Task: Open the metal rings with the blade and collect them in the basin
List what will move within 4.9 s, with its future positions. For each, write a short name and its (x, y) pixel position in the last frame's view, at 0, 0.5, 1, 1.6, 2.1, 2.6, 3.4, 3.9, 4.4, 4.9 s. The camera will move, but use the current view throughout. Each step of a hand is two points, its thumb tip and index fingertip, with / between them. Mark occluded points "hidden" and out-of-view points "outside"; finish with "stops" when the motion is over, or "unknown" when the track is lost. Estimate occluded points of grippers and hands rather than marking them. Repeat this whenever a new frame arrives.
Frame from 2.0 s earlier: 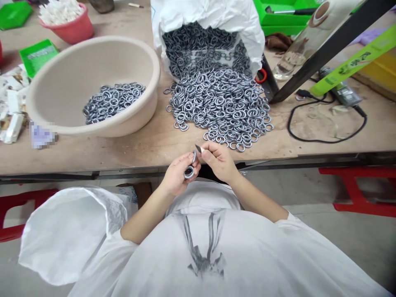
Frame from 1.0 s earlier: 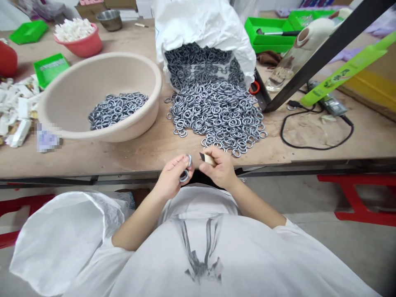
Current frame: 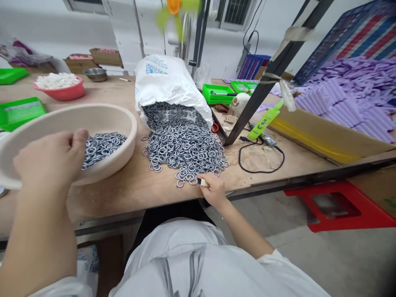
small blade with cream handle: (203, 182) (202, 184) (198, 183) (196, 183) (195, 175) (179, 156) (173, 150) (172, 153) (174, 142) (169, 147)
handful of metal rings: (125, 181) (83, 151) hidden hidden hidden hidden hidden hidden hidden hidden
handful of metal rings: hidden hidden hidden hidden hidden (170, 158) (166, 153) (165, 158) (160, 150) (160, 152)
left hand: (92, 138)/(83, 150) (99, 149)/(96, 149) (174, 159)/(168, 145) (173, 161)/(170, 148) (171, 158)/(174, 153) (171, 154)/(175, 166) (166, 148)/(164, 158) (169, 150)/(165, 160) (161, 147)/(164, 144) (164, 143)/(163, 154)
right hand: (200, 181)/(196, 179) (199, 181)/(195, 181) (198, 181)/(194, 181) (197, 182)/(193, 182) (192, 175)/(191, 178) (170, 156)/(172, 159) (166, 151)/(174, 159) (167, 151)/(178, 161) (173, 142)/(175, 144) (160, 146)/(163, 153)

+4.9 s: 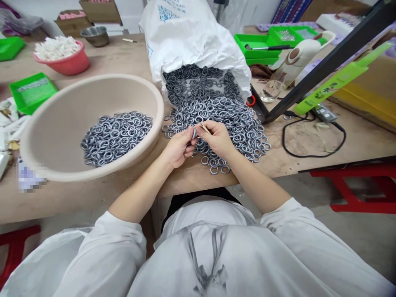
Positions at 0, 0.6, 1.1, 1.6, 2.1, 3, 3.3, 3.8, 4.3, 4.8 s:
small blade with cream handle: (205, 129) (198, 137) (208, 114) (204, 126) (208, 128) (204, 116) (209, 121) (206, 134) (201, 140) (209, 120)
handful of metal rings: (192, 135) (190, 137) (191, 137) (193, 138) (194, 142) (191, 141) (188, 142) (194, 142) (191, 143) (193, 139)
right hand: (196, 128)/(195, 135) (191, 139)/(201, 147) (200, 117)/(206, 119) (195, 127)/(201, 134) (202, 130)/(198, 134) (201, 118)/(203, 116) (195, 122)/(204, 129) (197, 135)/(198, 132) (194, 142)/(202, 150) (201, 122)/(206, 124)

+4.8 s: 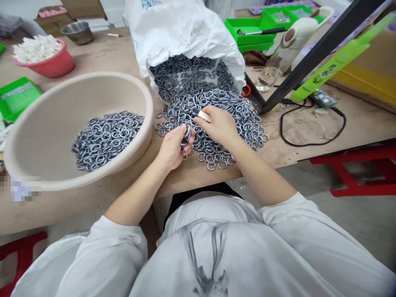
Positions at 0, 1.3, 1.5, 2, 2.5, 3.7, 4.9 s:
small blade with cream handle: (202, 116) (186, 134) (186, 136) (200, 127) (195, 137) (206, 116) (194, 136)
handful of metal rings: (186, 136) (180, 140) (178, 140) (186, 144) (185, 143) (181, 141) (184, 141)
left hand: (192, 125)/(194, 134) (176, 119)/(184, 128) (169, 116)/(182, 132) (190, 124)/(189, 138) (189, 122)/(186, 138) (185, 123)/(186, 132) (188, 123)/(186, 141)
right hand: (195, 118)/(200, 120) (175, 144)/(181, 138) (175, 143)/(181, 137) (188, 128)/(193, 130) (186, 138)/(195, 146) (192, 120)/(201, 125) (187, 136)/(197, 146)

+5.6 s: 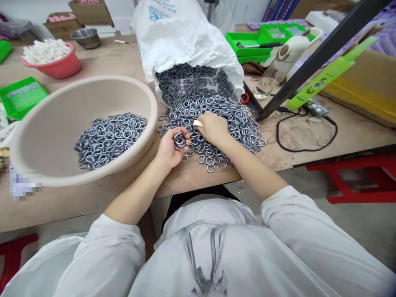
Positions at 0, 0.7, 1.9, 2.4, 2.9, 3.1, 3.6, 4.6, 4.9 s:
small blade with cream handle: (197, 124) (200, 132) (202, 124) (198, 124) (200, 132) (201, 132) (196, 138) (196, 127) (203, 130)
handful of metal rings: (179, 140) (187, 145) (188, 142) (179, 140) (187, 145) (187, 147) (187, 145) (178, 138) (186, 148)
left hand: (182, 129)/(186, 131) (192, 127)/(189, 138) (197, 130)/(193, 140) (181, 121)/(182, 131) (195, 127)/(192, 139) (197, 128)/(193, 140) (194, 128)/(190, 139) (184, 123)/(184, 128) (197, 131)/(191, 138)
right hand: (195, 127)/(198, 125) (188, 132)/(194, 135) (200, 126)/(202, 124) (196, 125)/(197, 128) (189, 134)/(191, 133) (189, 133)/(192, 138) (190, 136)/(194, 144) (195, 128)/(197, 130) (195, 131)/(196, 133)

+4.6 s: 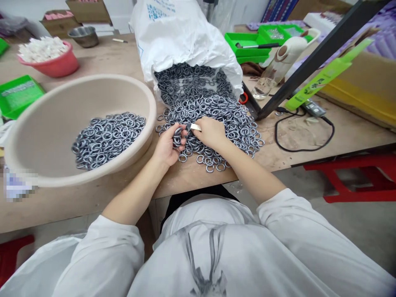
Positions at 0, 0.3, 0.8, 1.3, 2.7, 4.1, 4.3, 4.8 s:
small blade with cream handle: (195, 127) (202, 130) (199, 134) (198, 140) (208, 129) (202, 140) stops
handful of metal rings: (178, 138) (186, 148) (187, 148) (188, 148) (187, 145) stops
left hand: (183, 123)/(184, 128) (196, 130)/(190, 138) (200, 136)/(190, 142) (195, 141)/(190, 142) (194, 126)/(195, 139) (193, 128)/(189, 138) stops
right hand: (195, 128)/(196, 130) (194, 130)/(195, 133) (190, 138)/(190, 132) (195, 142)/(202, 149) (195, 130)/(201, 133) (193, 139)/(193, 133) (193, 140)/(192, 131) (198, 138)/(201, 147)

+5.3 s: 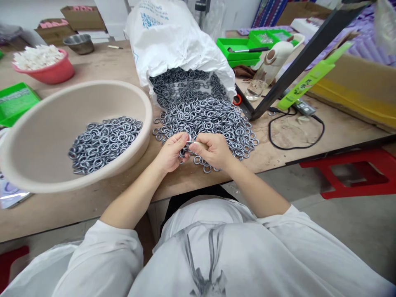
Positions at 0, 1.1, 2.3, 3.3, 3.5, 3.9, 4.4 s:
small blade with cream handle: (196, 143) (203, 145) (237, 143) (231, 147) (228, 147) (225, 146) (223, 145)
left hand: (192, 135)/(188, 143) (198, 141)/(194, 147) unknown
right hand: (188, 145)/(199, 152) (190, 151)/(190, 141) (226, 141)/(227, 147) (223, 145)/(228, 152) (220, 145)/(228, 153) (218, 145)/(225, 152) (216, 145)/(220, 151)

